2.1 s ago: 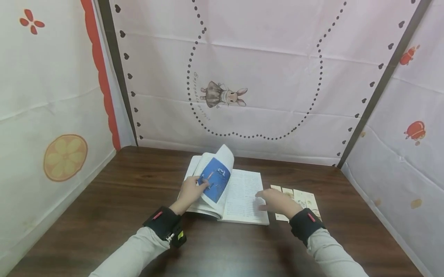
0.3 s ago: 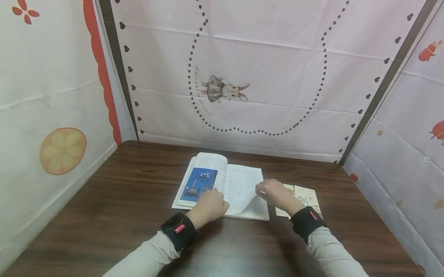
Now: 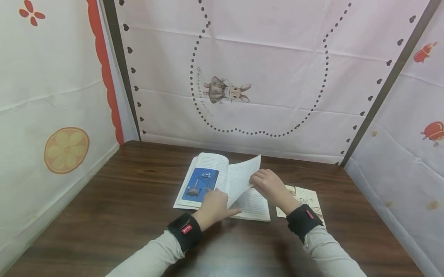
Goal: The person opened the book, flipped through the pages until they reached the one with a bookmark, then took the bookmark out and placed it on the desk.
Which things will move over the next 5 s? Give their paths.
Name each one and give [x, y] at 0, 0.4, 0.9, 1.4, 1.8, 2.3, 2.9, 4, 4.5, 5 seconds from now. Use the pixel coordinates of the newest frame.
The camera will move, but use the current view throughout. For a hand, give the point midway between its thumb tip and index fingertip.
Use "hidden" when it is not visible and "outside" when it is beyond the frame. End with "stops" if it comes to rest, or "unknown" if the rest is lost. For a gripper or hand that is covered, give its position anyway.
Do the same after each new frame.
small cream illustrated bookmark: hidden hidden [234, 184] [234, 184] [234, 184] [234, 184] [230, 185] [300, 196] [327, 212] hidden
left hand: [223, 209] [218, 201] [213, 195] [199, 179] [210, 196] stops
right hand: [242, 183] [238, 181] [244, 191] [246, 208] [246, 208] [239, 187] [226, 179] [291, 196] [321, 213] unknown

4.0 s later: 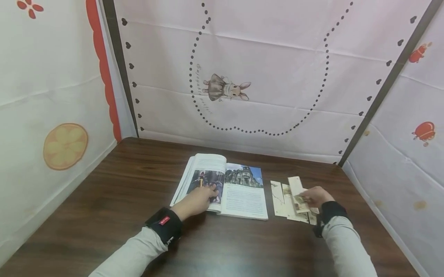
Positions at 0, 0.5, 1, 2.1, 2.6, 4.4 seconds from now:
small cream illustrated bookmark: [298, 195] [325, 211] hidden [325, 214] stops
left hand: [205, 196] [206, 195] [206, 195] [209, 197] [211, 205] [214, 198]
right hand: [289, 195] [318, 212] unknown

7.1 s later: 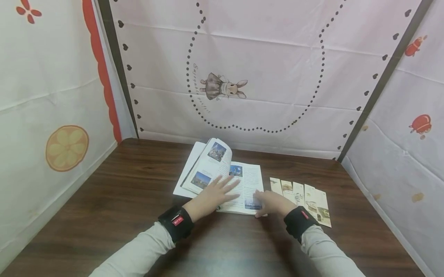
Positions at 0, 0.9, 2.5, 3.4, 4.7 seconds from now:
left hand: [220, 193] [208, 197] [214, 191] [209, 186] [209, 194]

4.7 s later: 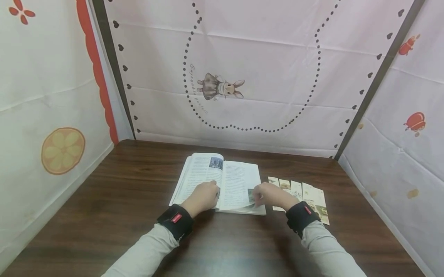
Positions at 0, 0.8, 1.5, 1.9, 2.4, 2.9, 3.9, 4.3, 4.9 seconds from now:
left hand: [208, 194] [221, 198] [213, 193] [211, 188] [196, 174] [212, 189] [219, 202] [215, 198] [200, 177]
right hand: [247, 203] [234, 185] [232, 179] [242, 201] [243, 202] [244, 202] [238, 181] [231, 180] [242, 200]

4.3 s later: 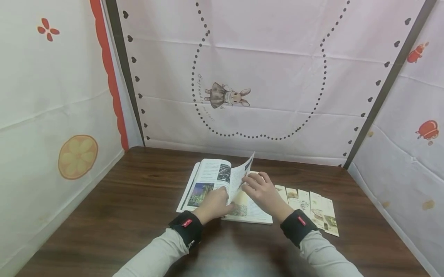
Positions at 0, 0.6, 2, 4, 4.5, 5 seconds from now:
large yellow bookmark with patterned ends: [239, 202] [239, 202] [237, 190] [349, 217] stops
left hand: [221, 204] [206, 183] [218, 193] stops
right hand: [236, 186] [248, 207] [236, 191] [352, 216] [343, 212] [259, 202]

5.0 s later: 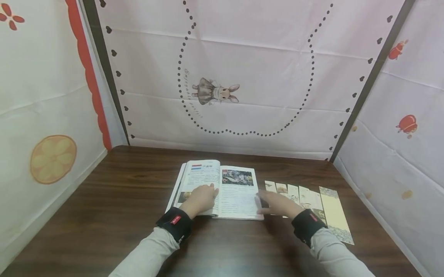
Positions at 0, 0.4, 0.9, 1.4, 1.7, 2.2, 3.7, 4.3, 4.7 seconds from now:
left hand: [208, 192] [210, 193] [212, 197] [218, 199] [213, 194] [203, 184] [206, 204] [205, 205] [215, 208]
right hand: [249, 200] [241, 210] [246, 200] [226, 181] [218, 178] [240, 207] [248, 209] [243, 204] [232, 191]

